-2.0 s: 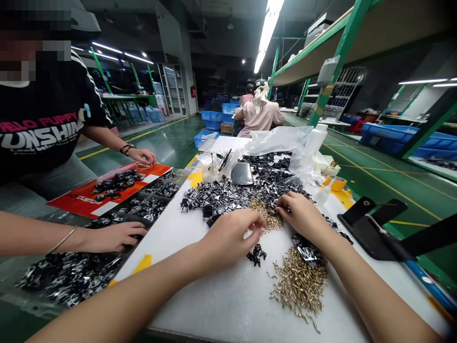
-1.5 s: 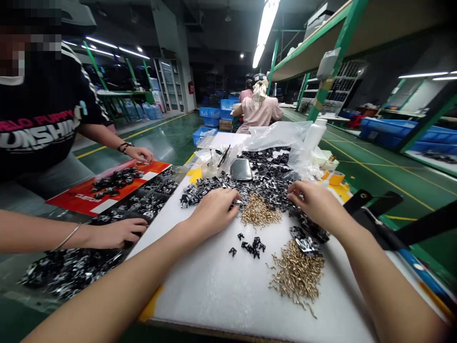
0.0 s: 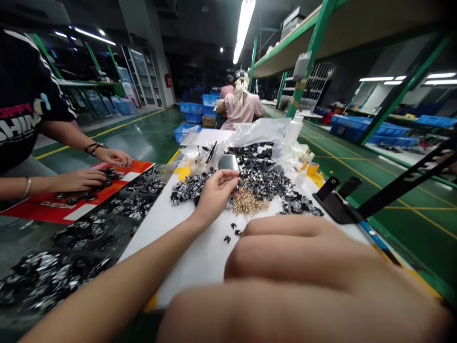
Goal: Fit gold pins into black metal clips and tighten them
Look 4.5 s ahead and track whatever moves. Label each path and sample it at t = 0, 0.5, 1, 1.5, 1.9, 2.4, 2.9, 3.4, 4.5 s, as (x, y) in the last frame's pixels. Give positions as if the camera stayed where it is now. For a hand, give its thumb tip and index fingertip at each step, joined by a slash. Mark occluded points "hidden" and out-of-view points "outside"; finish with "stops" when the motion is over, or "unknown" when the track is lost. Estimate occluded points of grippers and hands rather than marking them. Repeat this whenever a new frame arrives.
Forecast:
black metal clip: (236, 178) (241, 183) (239, 186) (239, 193) (240, 194) (240, 191) (248, 191) (244, 189) (251, 192)
small gold pin: hidden hidden hidden hidden hidden (254, 201) (253, 185) (259, 189) (254, 194)
left hand: (240, 182)/(240, 178) (245, 186)/(244, 182) (243, 188)/(244, 184) (242, 199)/(249, 188) (245, 197)/(247, 190) (245, 197)/(246, 183) (254, 197)/(251, 187) (251, 192)/(251, 183) (255, 195)/(253, 189)

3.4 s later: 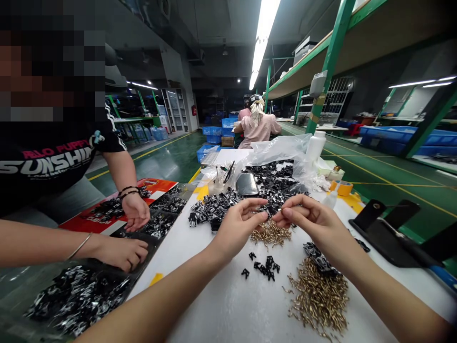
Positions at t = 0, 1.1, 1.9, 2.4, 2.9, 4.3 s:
black metal clip: (264, 211) (271, 214) (277, 215) (280, 219) (280, 220) (273, 212)
left hand: (271, 214)/(270, 203) (276, 219)/(273, 210) (275, 221)/(277, 207) (274, 218)/(281, 212) (275, 221)/(282, 212) (274, 220)/(279, 201)
right hand: (286, 209)/(283, 211) (284, 222)/(280, 224) (286, 217)/(282, 218) (288, 216)/(285, 216) (285, 217)/(284, 216) (286, 222)/(278, 214)

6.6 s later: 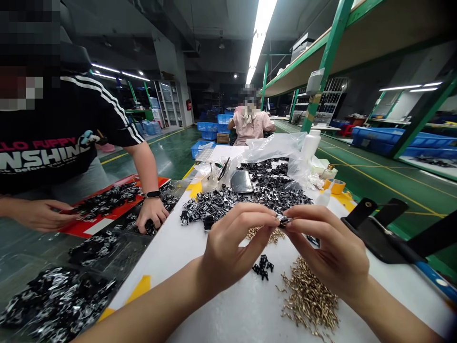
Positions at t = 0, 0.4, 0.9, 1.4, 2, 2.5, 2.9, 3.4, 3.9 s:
black metal clip: (283, 221) (279, 221) (277, 221) (276, 219) (273, 217) (250, 207) (268, 211) (274, 222) (279, 232)
blue-handled soldering iron: (419, 264) (419, 264) (419, 264) (419, 264) (419, 264) (419, 264) (419, 264) (434, 279) outside
left hand: (269, 231)/(281, 226) (266, 231)/(271, 234) (265, 229)/(271, 231) (266, 225)/(283, 217) (266, 224)/(280, 213) (261, 214)/(264, 203) (270, 218)/(269, 207) (275, 227)/(275, 216) (282, 238)/(282, 226)
right hand: (293, 233)/(288, 231) (292, 232)/(285, 231) (290, 228)/(283, 228) (288, 231)/(282, 221) (283, 226)/(279, 217) (305, 202)/(299, 188) (433, 262)/(403, 245) unknown

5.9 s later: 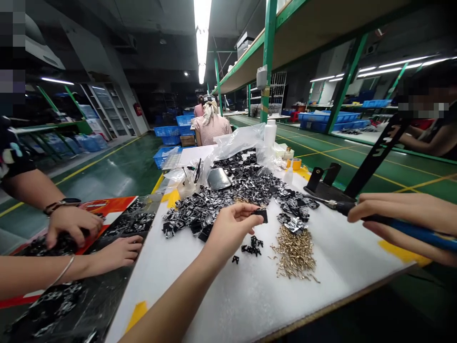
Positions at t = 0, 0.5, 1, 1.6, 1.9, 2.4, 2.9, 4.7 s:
black metal clip: (260, 215) (260, 212) (254, 207) (243, 206) (238, 199) (238, 201) (249, 204) (248, 208)
blue-handled soldering iron: (375, 216) (359, 211) (364, 208) (354, 202) stops
small gold pin: hidden hidden hidden hidden hidden hidden (274, 225) (273, 214)
left hand: (264, 217)/(262, 213) (262, 206)/(262, 209) (255, 201)/(255, 199) (244, 197)/(246, 200) (240, 199)/(238, 198) (245, 200)/(237, 196) (253, 209)/(247, 193) (255, 208)/(255, 199)
right hand: (363, 226)/(351, 226) (352, 199)/(337, 201) (346, 196)/(349, 198) (270, 211)/(267, 216) (285, 248)/(278, 238) (278, 237)/(282, 241) (277, 222)/(282, 229) (273, 211)/(268, 213)

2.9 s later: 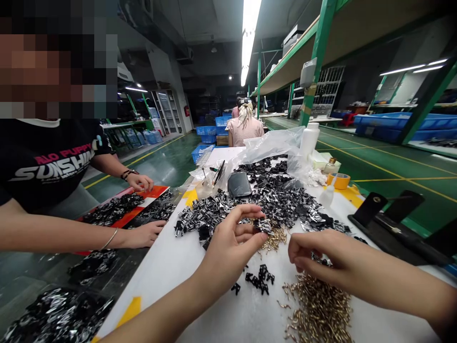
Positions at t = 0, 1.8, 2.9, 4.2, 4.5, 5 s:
black metal clip: (263, 226) (260, 232) (271, 230) (275, 235) (277, 238) (279, 242)
small gold pin: (293, 262) (293, 249) (288, 234) (281, 234) (282, 236) (283, 238)
left hand: (267, 234)/(263, 212) (268, 235)/(272, 222) (275, 232)/(277, 218) (283, 246)/(279, 227) (285, 249)/(280, 232) (287, 254)/(282, 237)
right hand: (298, 259)/(304, 271) (293, 247)/(287, 245) (294, 234)/(290, 230) (284, 235)/(286, 238) (286, 236)/(287, 237) (284, 236)/(289, 235)

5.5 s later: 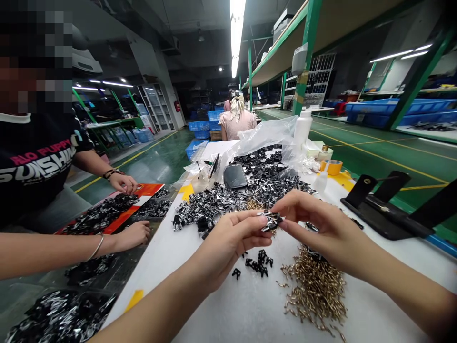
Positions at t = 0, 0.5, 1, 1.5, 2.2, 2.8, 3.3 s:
black metal clip: (271, 222) (271, 220) (269, 221) (269, 222) (269, 226) (266, 230) (266, 231)
left hand: (269, 218)/(276, 222) (268, 222)/(274, 212) (273, 228)/(273, 213) (272, 229)/(273, 215) (265, 234)/(278, 218) (265, 239)/(278, 227) (265, 239)/(277, 229)
right hand: (283, 223)/(275, 216) (286, 222)/(278, 226) (286, 226)/(276, 228) (285, 228)/(273, 228) (277, 226)/(273, 224) (276, 229)/(273, 226) (277, 230)/(274, 228)

